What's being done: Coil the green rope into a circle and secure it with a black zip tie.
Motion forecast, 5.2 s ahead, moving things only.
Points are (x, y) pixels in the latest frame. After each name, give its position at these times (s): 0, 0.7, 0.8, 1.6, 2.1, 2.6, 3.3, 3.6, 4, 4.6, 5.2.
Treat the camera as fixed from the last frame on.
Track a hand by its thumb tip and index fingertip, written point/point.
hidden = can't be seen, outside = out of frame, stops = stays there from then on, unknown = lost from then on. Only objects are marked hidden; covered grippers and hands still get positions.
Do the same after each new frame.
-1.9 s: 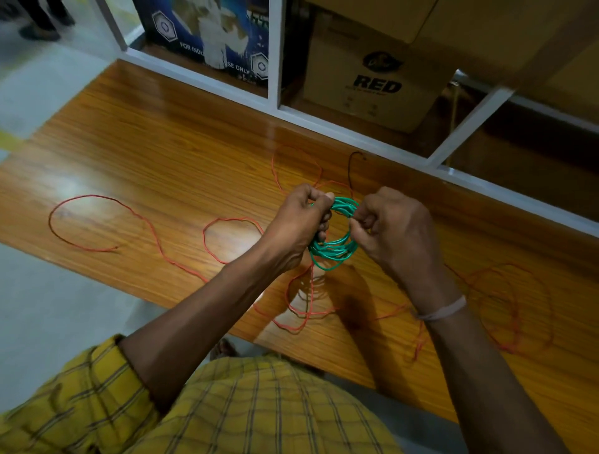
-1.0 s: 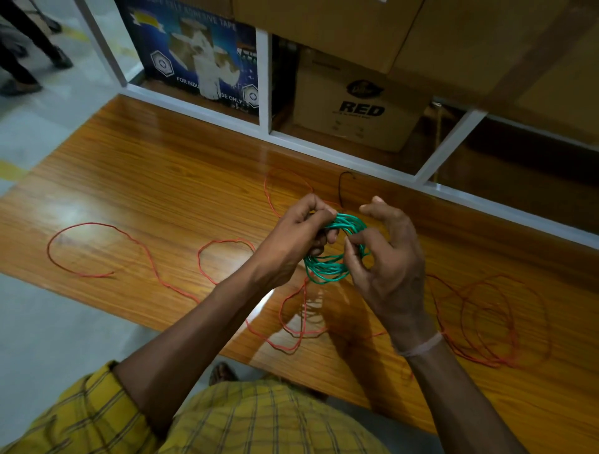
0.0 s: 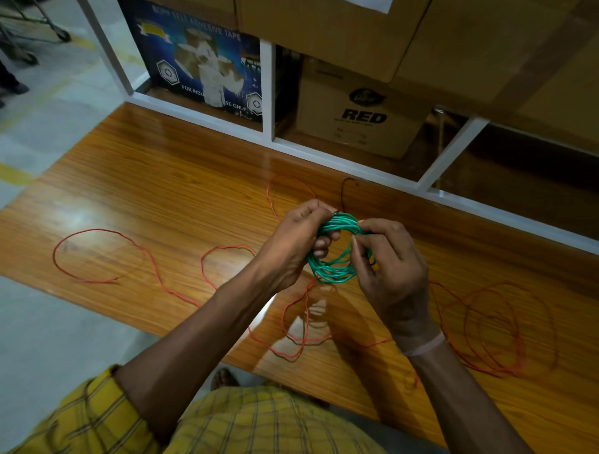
green rope: (334, 253) (327, 264) (328, 267) (324, 279) (329, 277) (329, 277) (331, 279) (331, 278) (331, 280) (327, 278) (320, 280)
black zip tie: (337, 213) (338, 224) (337, 226) (326, 235) (331, 234) (332, 232) (335, 235) (338, 241) stops
left hand: (328, 214)/(335, 216) (328, 220)/(335, 228) (325, 225)/(332, 232) (318, 237)/(318, 237) (323, 235)/(324, 234) (323, 234)/(324, 233) (327, 236)/(327, 235) (331, 238)/(331, 236) (334, 239)/(335, 239) (329, 233)/(331, 237) (331, 245)/(329, 246)
right hand: (363, 238)/(364, 239) (354, 235)/(358, 238) (350, 237)/(355, 233) (331, 245)/(335, 237) (338, 246)/(338, 237) (340, 246)/(340, 237) (341, 248)/(339, 239) (342, 247)/(354, 234) (344, 248)/(344, 230) (347, 236)/(345, 237) (342, 237)/(342, 240)

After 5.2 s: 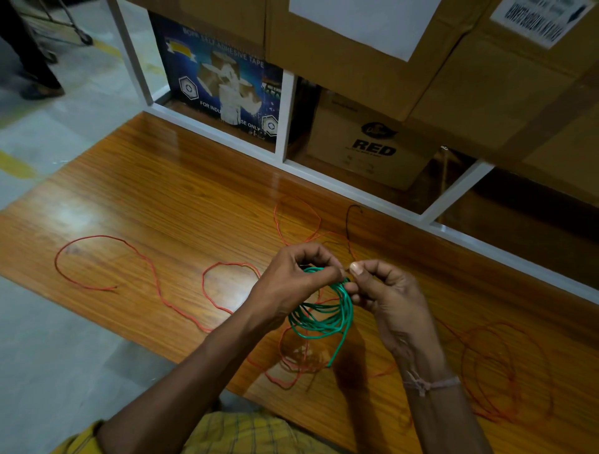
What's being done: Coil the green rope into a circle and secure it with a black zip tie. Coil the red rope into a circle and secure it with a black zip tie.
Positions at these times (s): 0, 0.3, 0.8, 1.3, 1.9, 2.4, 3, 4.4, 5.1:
green rope: (323, 307) (320, 306) (331, 308) (350, 314) (387, 259) (387, 232) stops
red rope: (299, 360) (299, 360) (299, 360) (299, 360) (299, 360) (299, 360) (217, 268) (231, 311) (320, 321)
black zip tie: (346, 272) (347, 270) (353, 274) (373, 275) (402, 244) hidden hidden hidden hidden
left hand: (339, 274)/(337, 275) (337, 276)/(335, 277) (348, 274)/(347, 277) (363, 279)/(360, 282) (373, 248)/(368, 243) (334, 267)/(336, 258) (170, 308)/(176, 302) (196, 264)/(217, 231) (298, 372)/(345, 374)
right hand: (350, 268)/(350, 271) (357, 262)/(355, 267) (361, 265)/(363, 263) (383, 264)/(390, 269) (404, 256)/(406, 256) (383, 265)/(390, 247) (209, 276)/(213, 262) (223, 355)/(214, 340) (378, 326)/(378, 331)

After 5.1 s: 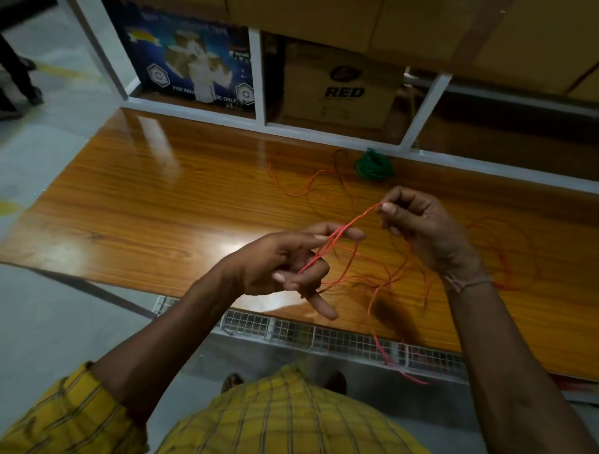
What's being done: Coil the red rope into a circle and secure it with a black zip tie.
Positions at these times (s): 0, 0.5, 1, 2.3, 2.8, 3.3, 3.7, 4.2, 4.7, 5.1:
red rope: (333, 240) (326, 215) (328, 233) (315, 222) (320, 236) (316, 213) (314, 180) (333, 196) (309, 186) (301, 173)
left hand: (327, 247)/(363, 243) (331, 187)/(343, 168) (332, 224)/(338, 205) (320, 202)/(320, 184) (322, 234)/(344, 227) (323, 205)/(351, 194) (328, 158)/(334, 145) (346, 184)/(349, 173) (303, 162)/(330, 153) (291, 137)/(305, 127)
right hand: (381, 206)/(382, 210) (321, 263)/(306, 262) (365, 254)/(360, 263) (335, 270)/(334, 275) (373, 195)/(368, 202) (345, 205)/(332, 213) (337, 238)/(321, 244) (400, 172)/(389, 179) (336, 152)/(330, 164) (294, 217)/(288, 229)

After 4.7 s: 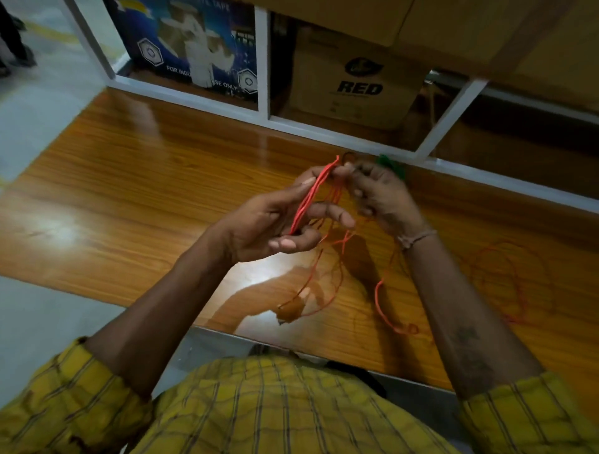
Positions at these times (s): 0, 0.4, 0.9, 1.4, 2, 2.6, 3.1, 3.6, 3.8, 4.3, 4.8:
red rope: (314, 195) (300, 174) (297, 200) (292, 204) (264, 172) (289, 201) (286, 191) (288, 186) (292, 188) (286, 189) (295, 222)
left hand: (312, 186)/(345, 176) (299, 149)/(315, 136) (296, 199)/(305, 191) (290, 191)/(321, 191) (259, 147)/(268, 136) (284, 187)/(307, 182) (274, 176)/(311, 164) (287, 166)/(310, 163) (290, 170)/(308, 170) (284, 169)/(302, 173) (301, 205)/(312, 221)
right hand: (349, 166)/(340, 178) (296, 238)/(288, 251) (342, 227)/(336, 224) (319, 203)/(316, 213) (303, 244)/(296, 253) (348, 215)/(343, 227) (354, 215)/(348, 229) (332, 230)/(331, 219) (310, 252)/(313, 223) (326, 246)/(319, 234) (345, 203)/(337, 207)

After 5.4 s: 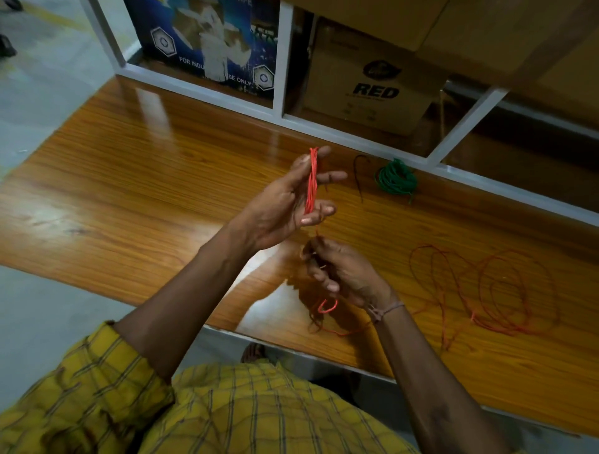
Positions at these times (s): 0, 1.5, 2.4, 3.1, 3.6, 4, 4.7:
red rope: (312, 183) (289, 208) (294, 193) (306, 236) (301, 198) (299, 189) (311, 209)
left hand: (312, 160)/(335, 155) (310, 225)/(308, 215) (292, 169)/(310, 159) (313, 219)/(332, 219) (298, 178)/(319, 168) (308, 196)/(310, 179) (307, 190)/(343, 188)
right hand: (313, 242)/(303, 251) (359, 190)/(355, 197) (305, 257)/(292, 261) (360, 180)/(358, 192) (306, 248)/(297, 261) (321, 254)/(323, 260) (333, 223)/(323, 235)

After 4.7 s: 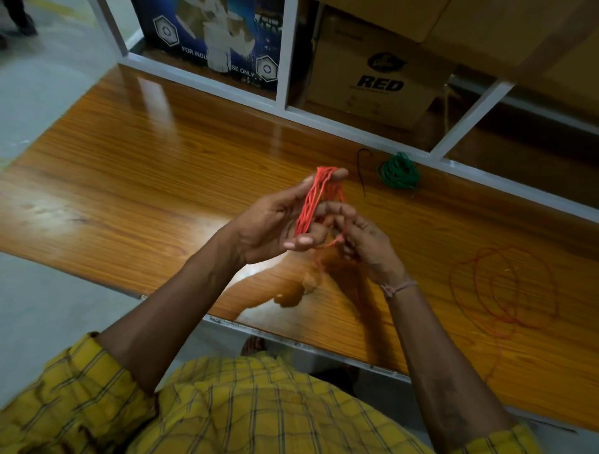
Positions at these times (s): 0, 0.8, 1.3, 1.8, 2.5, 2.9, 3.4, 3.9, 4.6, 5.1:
red rope: (314, 200) (310, 202) (317, 232) (305, 186) (311, 230) (313, 215) (303, 184) (313, 225) (311, 172) (320, 186)
left hand: (311, 180)/(347, 178) (312, 209)/(320, 200) (321, 213)/(351, 215) (301, 163)/(319, 155) (320, 205)/(341, 211) (313, 191)/(350, 196) (310, 171)/(319, 152) (324, 210)/(345, 207) (309, 146)/(340, 137) (329, 181)/(335, 157)
right hand: (336, 215)/(325, 227) (392, 205)/(376, 212) (368, 188)/(358, 194) (310, 241)/(296, 247) (356, 189)/(354, 201) (343, 205)/(337, 220) (307, 265)/(293, 278) (373, 186)/(366, 197) (327, 230)/(320, 251) (344, 247)/(347, 247)

